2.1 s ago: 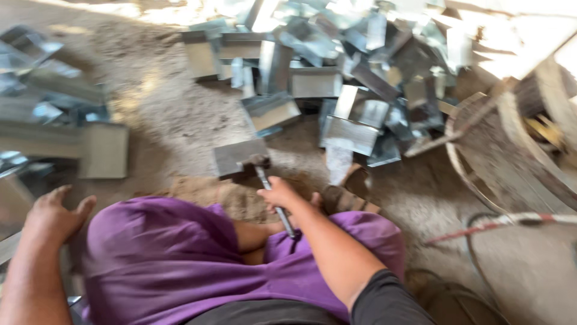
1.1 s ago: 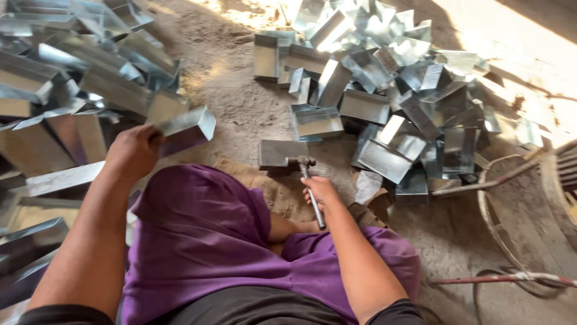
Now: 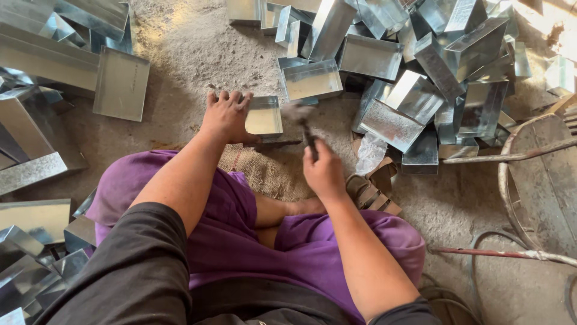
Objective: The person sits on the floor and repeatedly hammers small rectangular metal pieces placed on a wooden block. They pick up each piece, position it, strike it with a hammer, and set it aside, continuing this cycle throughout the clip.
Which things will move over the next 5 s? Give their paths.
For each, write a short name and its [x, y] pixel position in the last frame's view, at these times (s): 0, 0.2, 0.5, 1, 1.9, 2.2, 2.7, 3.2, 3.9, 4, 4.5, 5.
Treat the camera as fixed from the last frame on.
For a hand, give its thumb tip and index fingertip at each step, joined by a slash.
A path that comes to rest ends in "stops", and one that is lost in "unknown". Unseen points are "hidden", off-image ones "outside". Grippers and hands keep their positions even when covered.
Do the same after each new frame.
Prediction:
ball-peen hammer: [305, 131] [304, 131] [302, 134] [425, 145] [323, 132] [304, 134] [479, 157] [357, 123] [323, 109] [310, 114] [325, 123] [336, 124]
rectangular sheet-metal tray: [252, 117] [254, 117] [254, 116] [246, 136] [243, 137] [250, 137] [273, 105] [271, 99] [262, 98] [261, 96] [267, 97] [261, 121]
left hand: [259, 144]/[247, 90] [258, 143]/[248, 91] [258, 143]/[247, 93] [258, 126]/[230, 109] [254, 127]/[230, 113] [259, 130]/[236, 106] [272, 137]/[253, 83] [271, 136]/[246, 79] [265, 130]/[240, 77] [264, 130]/[240, 77] [267, 132]/[247, 78] [258, 149]/[257, 95]
right hand: [309, 147]/[311, 137] [305, 149]/[310, 139] [302, 152]/[307, 143] [378, 161]/[388, 146] [318, 151]/[325, 139] [308, 154]/[315, 143] [430, 167]/[434, 157] [349, 149]/[353, 141] [316, 137]/[323, 120] [312, 139]/[318, 124] [321, 144]/[327, 131] [326, 142]/[332, 129]

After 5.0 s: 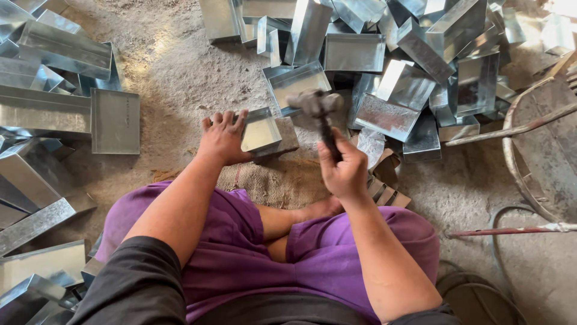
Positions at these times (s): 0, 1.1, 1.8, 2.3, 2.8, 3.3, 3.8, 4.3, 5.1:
ball-peen hammer: [325, 126] [318, 131] [406, 136] [332, 136] [327, 134] [355, 136] [513, 181] [329, 80] [344, 140]
rectangular sheet-metal tray: [251, 133] [252, 136] [272, 124] [275, 119] [267, 129] [267, 141] [289, 131] [289, 129] [267, 152]
left hand: [252, 161]/[242, 108] [259, 163]/[241, 110] [283, 151]/[254, 102] [283, 151]/[252, 101] [274, 155]/[253, 108] [253, 129]/[252, 126] [265, 136]/[265, 117] [267, 135]/[265, 115] [259, 137]/[263, 129]
right hand: [318, 147]/[321, 133] [318, 150]/[320, 148] [372, 158]/[378, 145] [331, 157]/[335, 138] [330, 155]/[335, 139] [347, 153]/[349, 139] outside/[527, 188] [322, 128]/[327, 106] [338, 157]/[339, 152]

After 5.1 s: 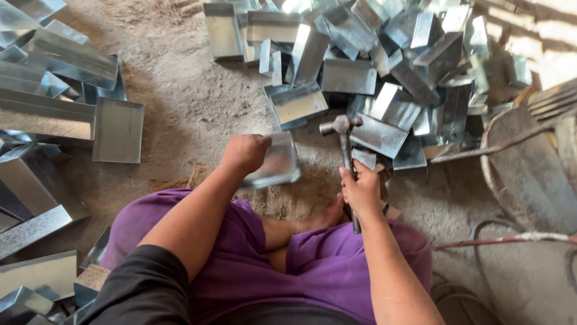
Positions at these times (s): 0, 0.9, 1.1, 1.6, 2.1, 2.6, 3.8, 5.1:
ball-peen hammer: [346, 152] [285, 167] [295, 158] [308, 158] [314, 160] [383, 137] [350, 147] [362, 143]
rectangular sheet-metal tray: [270, 161] [265, 132] [263, 132] [262, 149] [269, 134] [274, 140] [255, 143] [249, 161]
left hand: [265, 146]/[268, 139] [242, 133]/[238, 134] [241, 133]/[237, 133] [238, 156]/[232, 150] [247, 128]/[250, 118] [262, 128]/[267, 118] [268, 143]/[262, 121] [261, 164]/[244, 132]
right hand: [340, 167]/[340, 163] [296, 183]/[298, 167] [301, 180]/[304, 165] [315, 180]/[318, 167] [320, 183]/[324, 171] [366, 164]/[369, 156] [343, 166]/[345, 159] [361, 167]/[361, 158]

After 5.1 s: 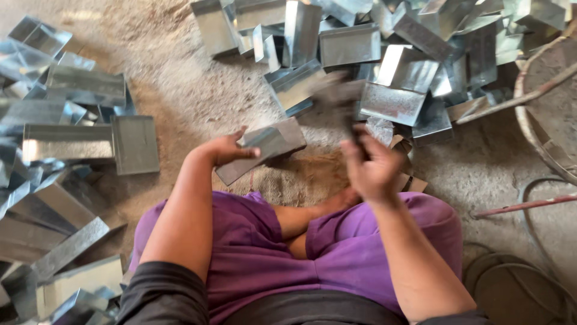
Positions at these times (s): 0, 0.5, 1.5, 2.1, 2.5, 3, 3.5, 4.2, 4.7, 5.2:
ball-peen hammer: [347, 117] [306, 138] [306, 132] [314, 127] [316, 125] [284, 145] [299, 150] [289, 171] [282, 184] [290, 183]
rectangular sheet-metal tray: [250, 153] [246, 152] [249, 134] [243, 133] [253, 128] [253, 122] [243, 130] [286, 168] hidden hidden
left hand: [259, 155]/[242, 125] [253, 144]/[233, 135] [252, 162]/[243, 111] [266, 132]/[243, 106] [236, 140]/[223, 111] [229, 128]/[230, 118] [223, 127]/[221, 121] [293, 137]/[297, 135] [393, 108]/[416, 75] [153, 165]/[140, 153]
right hand: [349, 144]/[350, 134] [315, 152]/[318, 142] [311, 150]/[314, 144] [318, 146]/[323, 142] [318, 145]/[321, 141] [292, 161]/[296, 152] [301, 161]/[304, 170] [297, 194]/[296, 192] [294, 197]/[300, 193] [296, 193]/[300, 180]

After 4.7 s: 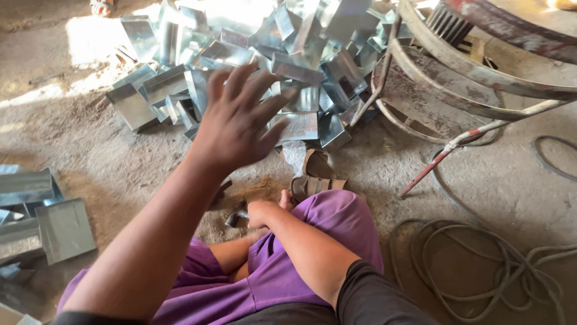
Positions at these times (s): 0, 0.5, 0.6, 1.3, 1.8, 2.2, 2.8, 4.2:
ball-peen hammer: [238, 217] [248, 214] [253, 209] [262, 196] [263, 194] [257, 197] [259, 182] [222, 152]
rectangular sheet-metal tray: hidden hidden hidden outside outside outside outside [168, 169]
left hand: [275, 124]/[278, 96] [96, 230]/[84, 222] [94, 236]/[78, 229] [85, 314]/[74, 317] outside/[125, 323] outside/[114, 321] outside [180, 171]/[186, 167]
right hand: [252, 226]/[257, 221] [255, 221]/[258, 208] [257, 219]/[259, 204] [266, 205]/[268, 188] [267, 202]/[268, 184] [261, 205]/[261, 186] [269, 191]/[270, 179] [234, 164]/[231, 147]

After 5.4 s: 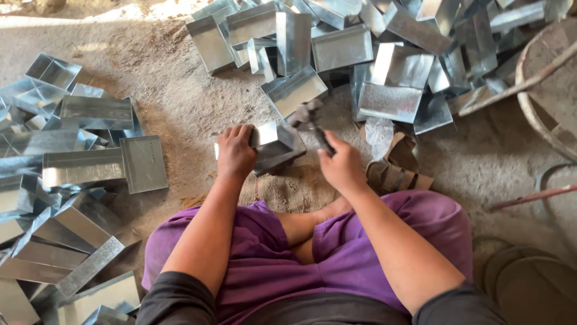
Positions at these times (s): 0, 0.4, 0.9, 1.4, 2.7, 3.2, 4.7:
ball-peen hammer: [316, 131] [445, 103] [283, 86] [353, 127] [312, 144] [326, 138] [316, 136]
rectangular sheet-metal tray: [255, 144] [286, 139] [288, 135] [272, 140] [260, 152] [260, 155] [251, 166]
left hand: [257, 144]/[253, 129] [267, 139]/[263, 131] [265, 140]/[264, 130] [258, 136]/[264, 127] [267, 182]/[249, 130] [265, 183]/[251, 134] [260, 173]/[239, 137]
right hand: [319, 149]/[324, 130] [397, 129]/[415, 100] [291, 116]/[294, 90] [343, 142]/[355, 119] [320, 156]/[318, 146] [328, 150]/[329, 138] [321, 153]/[324, 145]

